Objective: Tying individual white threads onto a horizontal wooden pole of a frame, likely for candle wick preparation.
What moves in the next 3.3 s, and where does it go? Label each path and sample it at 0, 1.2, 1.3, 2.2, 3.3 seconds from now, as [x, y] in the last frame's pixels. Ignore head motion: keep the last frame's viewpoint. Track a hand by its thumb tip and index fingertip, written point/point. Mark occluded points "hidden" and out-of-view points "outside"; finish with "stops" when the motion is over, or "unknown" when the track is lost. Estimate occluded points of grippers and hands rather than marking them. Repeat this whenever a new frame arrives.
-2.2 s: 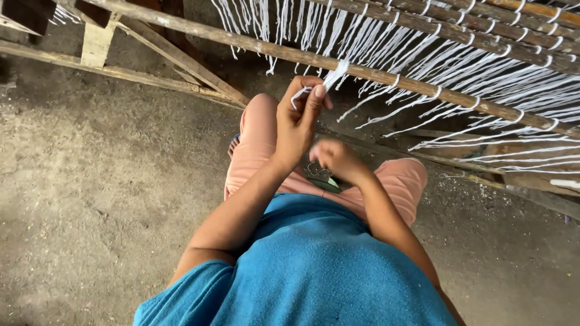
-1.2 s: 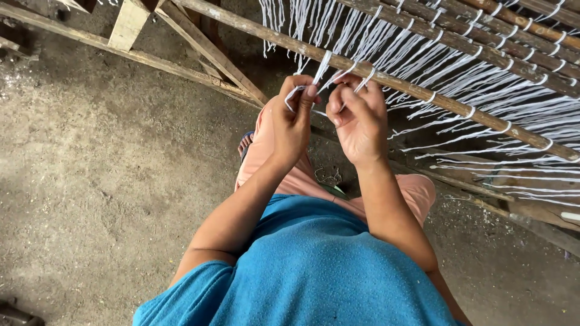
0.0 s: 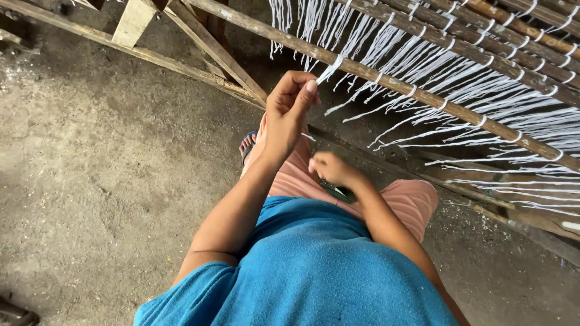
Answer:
small bundle of white threads: [328, 72] [282, 54] [281, 56] [265, 38] hidden
left hand: [314, 80]/[319, 78] [271, 75]/[279, 71] [272, 77]/[277, 74] [261, 49]/[266, 60] [283, 62]/[318, 43]
right hand: [313, 162]/[315, 171] [285, 59]/[286, 54] [289, 61]/[292, 55] [345, 61]/[311, 63] [337, 190]/[333, 185]

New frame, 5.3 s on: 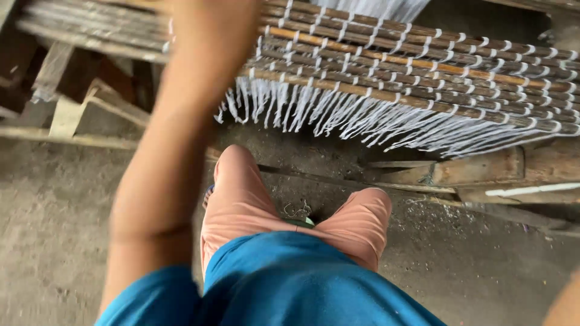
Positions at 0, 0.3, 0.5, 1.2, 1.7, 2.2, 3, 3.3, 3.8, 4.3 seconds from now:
thin grey-brown wooden pole: hidden hidden hidden [290, 108] [289, 128] stops
thick bundle of white threads: hidden hidden [368, 168] [337, 140] [325, 152] [305, 138] [307, 143] [302, 145] [271, 141] [271, 141]

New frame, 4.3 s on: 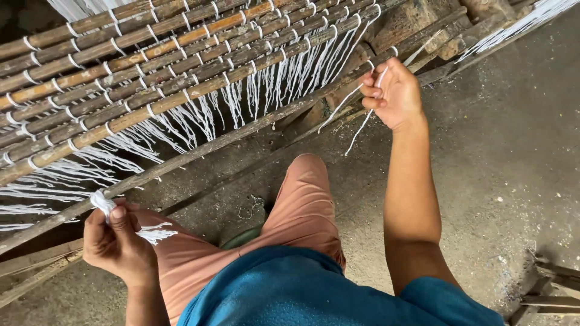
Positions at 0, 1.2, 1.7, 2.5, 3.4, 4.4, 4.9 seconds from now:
thick bundle of white threads: [107, 206] [128, 188] [133, 189] [90, 208] [106, 201] [112, 201] [111, 200]
left hand: [115, 211]/[120, 207] [131, 203]/[143, 193] [137, 206]/[144, 193] [98, 219]/[107, 220] [110, 214]/[120, 209] [116, 218]/[126, 208] [118, 217]/[127, 211]
right hand: [381, 65]/[380, 74] [180, 165]/[174, 168] [142, 187]/[142, 183] [303, 107]/[302, 118] [258, 163]/[261, 168] [129, 197]/[129, 194] [164, 171]/[162, 172]

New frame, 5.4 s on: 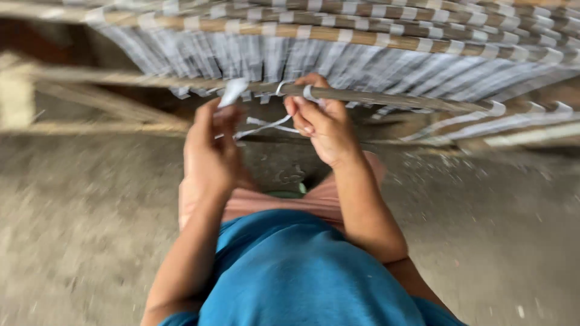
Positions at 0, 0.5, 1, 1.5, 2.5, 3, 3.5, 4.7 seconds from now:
thick bundle of white threads: [231, 94] [223, 92] [232, 91] [243, 83] [234, 85] [208, 83] [211, 82] [216, 84]
left hand: [227, 119]/[228, 100] [224, 98]/[231, 104] [233, 105]/[239, 103] [239, 99]/[249, 95] [226, 98]/[236, 91] [205, 92]/[217, 93] [209, 95]/[220, 96] [209, 100]/[220, 103]
right hand: [300, 98]/[296, 89] [435, 107]/[412, 118] [309, 153]/[312, 154] [253, 88]/[254, 85] [261, 81]/[263, 83] [361, 93]/[339, 94] [353, 103]/[331, 108] [229, 90]/[231, 83]

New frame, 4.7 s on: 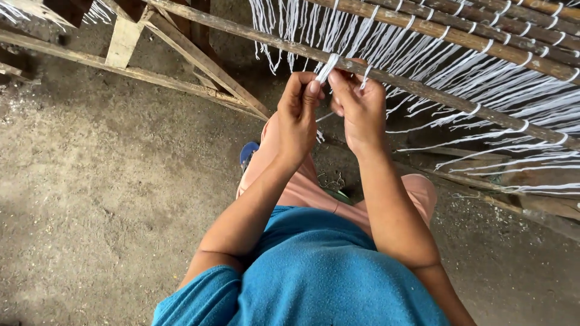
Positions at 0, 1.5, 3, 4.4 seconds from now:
thick bundle of white threads: [325, 71] [299, 56] [288, 54] [287, 56]
left hand: [314, 84]/[321, 89] [295, 63]/[303, 71] [278, 66]/[284, 69] [281, 70]/[286, 75]
right hand: [331, 80]/[335, 74] [379, 112]/[354, 115] [304, 60]/[306, 59] [338, 96]/[312, 109]

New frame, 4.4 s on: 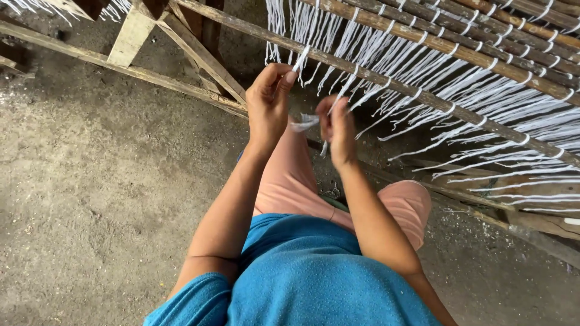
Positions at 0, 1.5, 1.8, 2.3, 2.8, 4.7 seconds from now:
thin grey-brown wooden pole: [372, 76] [372, 76] [372, 76] [372, 76] [372, 76] [393, 70]
thick bundle of white threads: [300, 60] [269, 47] [268, 50] [272, 56] [259, 41] hidden
left hand: [293, 73]/[297, 78] [260, 60]/[267, 66] [256, 66]/[262, 69] [257, 72]/[261, 71] [237, 53]/[240, 57] outside
right hand: [344, 102]/[316, 113] [307, 83]/[304, 79] [307, 128]/[302, 138] [271, 68]/[266, 66] [269, 70]/[266, 71] outside

